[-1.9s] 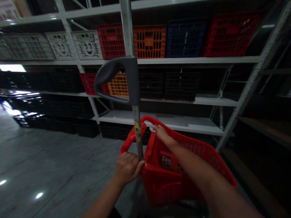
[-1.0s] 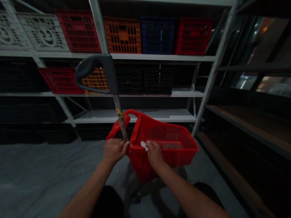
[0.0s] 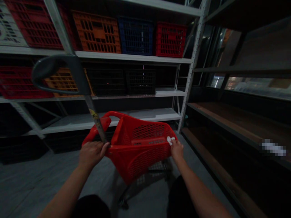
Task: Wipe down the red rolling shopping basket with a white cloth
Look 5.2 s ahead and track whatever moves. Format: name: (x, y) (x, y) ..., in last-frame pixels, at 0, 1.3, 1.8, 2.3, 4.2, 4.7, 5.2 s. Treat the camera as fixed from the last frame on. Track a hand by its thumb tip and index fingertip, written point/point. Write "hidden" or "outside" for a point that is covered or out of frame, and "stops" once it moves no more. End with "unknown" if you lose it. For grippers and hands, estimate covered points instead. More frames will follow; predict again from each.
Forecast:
white cloth: (170, 140) (167, 142) (127, 170) (133, 184) (136, 172) (139, 169) (142, 167)
left hand: (108, 145)/(103, 148) (99, 143)/(95, 145) (128, 162)/(130, 158) (138, 180)/(137, 180) unknown
right hand: (172, 145)/(169, 140) (170, 145)/(167, 142) (130, 180)/(125, 175) (140, 126)/(142, 128) (134, 172)/(137, 170) unknown

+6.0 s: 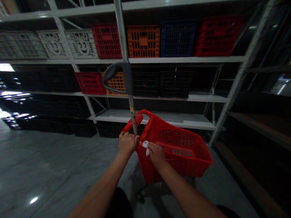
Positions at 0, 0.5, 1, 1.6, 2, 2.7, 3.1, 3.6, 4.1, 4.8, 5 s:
red rolling shopping basket: (169, 151) (168, 150) (165, 148) (163, 148) (162, 146) (160, 146) (160, 146) (159, 145) (163, 147) (160, 143) (158, 141)
white cloth: (146, 147) (153, 147) (152, 147) (170, 152) (147, 144) (170, 152) (191, 155) (198, 158) (143, 142) (193, 156) (180, 151)
left hand: (138, 135)/(135, 138) (138, 135)/(134, 138) (137, 133)/(133, 136) (135, 132)/(131, 135) (135, 132)/(131, 135) (132, 130)/(128, 134) (134, 130)/(130, 133) (133, 130)/(129, 133) (135, 131)/(131, 134) (135, 130)/(128, 123) (155, 142)/(154, 136)
right hand: (148, 147)/(143, 144) (156, 149)/(151, 144) (157, 150)/(150, 146) (173, 154)/(167, 150) (149, 146)/(145, 142) (175, 155)/(169, 150) (194, 159)/(188, 154) (203, 163)/(196, 157) (144, 143)/(140, 140) (195, 156)/(191, 154) (182, 152)/(178, 150)

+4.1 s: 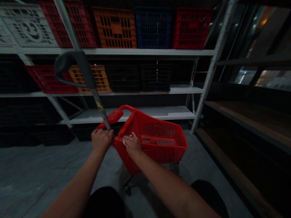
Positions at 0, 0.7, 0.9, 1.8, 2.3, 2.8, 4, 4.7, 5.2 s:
red rolling shopping basket: (146, 142) (143, 139) (142, 137) (136, 137) (134, 136) (133, 135) (137, 137) (141, 137) (138, 139)
white cloth: (125, 142) (175, 146) (163, 144) (166, 151) (161, 158) (159, 155) (164, 152) (172, 147) (163, 156)
left hand: (113, 131)/(109, 135) (113, 130)/(104, 124) (136, 139)/(135, 134) (152, 146)/(151, 145) (155, 149)/(154, 153) (154, 150)/(153, 154) (151, 154)/(149, 159) (145, 155)/(142, 159) (159, 157)/(154, 163)
right hand: (125, 142)/(121, 140) (177, 145)/(173, 144) (165, 144)/(161, 143) (165, 154)/(164, 155) (163, 157)/(161, 157) (160, 159)/(155, 157) (166, 153)/(163, 153) (174, 145)/(171, 146) (166, 155)/(163, 155)

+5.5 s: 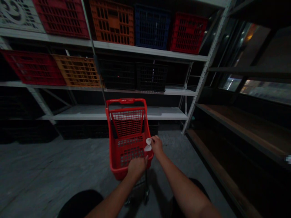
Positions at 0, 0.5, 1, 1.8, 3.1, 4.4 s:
red rolling shopping basket: (130, 138) (134, 137) (136, 137) (137, 137) (136, 137) (131, 141)
white cloth: (148, 144) (153, 156) (159, 140) (153, 144) (153, 143) (149, 138)
left hand: (148, 157)/(143, 163) (148, 159)/(143, 165) (145, 159)/(139, 167) (144, 159)/(139, 165) (141, 162)/(134, 168) (127, 165)/(125, 172)
right hand: (152, 141)/(149, 141) (152, 158)/(153, 158) (163, 137)/(161, 136) (153, 145)/(152, 142) (153, 141)/(151, 140) (149, 137)/(147, 138)

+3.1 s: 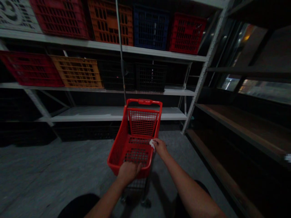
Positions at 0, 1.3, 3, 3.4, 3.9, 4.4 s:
red rolling shopping basket: (136, 138) (131, 143) (131, 146) (131, 145) (129, 146) (123, 148)
white cloth: (153, 144) (149, 139) hidden (157, 130) (158, 130) (160, 129)
left hand: (141, 163)/(135, 170) (127, 167)/(125, 175) (125, 162)/(124, 164) (122, 162)/(120, 165) (114, 162)/(113, 166) (140, 139)/(139, 141)

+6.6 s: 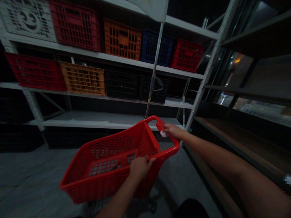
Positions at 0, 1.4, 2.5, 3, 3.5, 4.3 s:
red rolling shopping basket: (121, 163) (120, 161) (120, 161) (121, 159) (120, 159) (119, 153)
white cloth: (163, 133) (159, 124) (157, 124) (158, 137) (160, 138) (165, 139)
left hand: (153, 157)/(146, 161) (151, 158)/(144, 163) (149, 163)/(141, 167) (147, 159)/(141, 163) (147, 157)/(141, 161) (126, 153)/(127, 155)
right hand: (165, 127)/(163, 127) (163, 129)/(159, 126) (156, 127)/(154, 127) (162, 141)/(163, 142) unknown

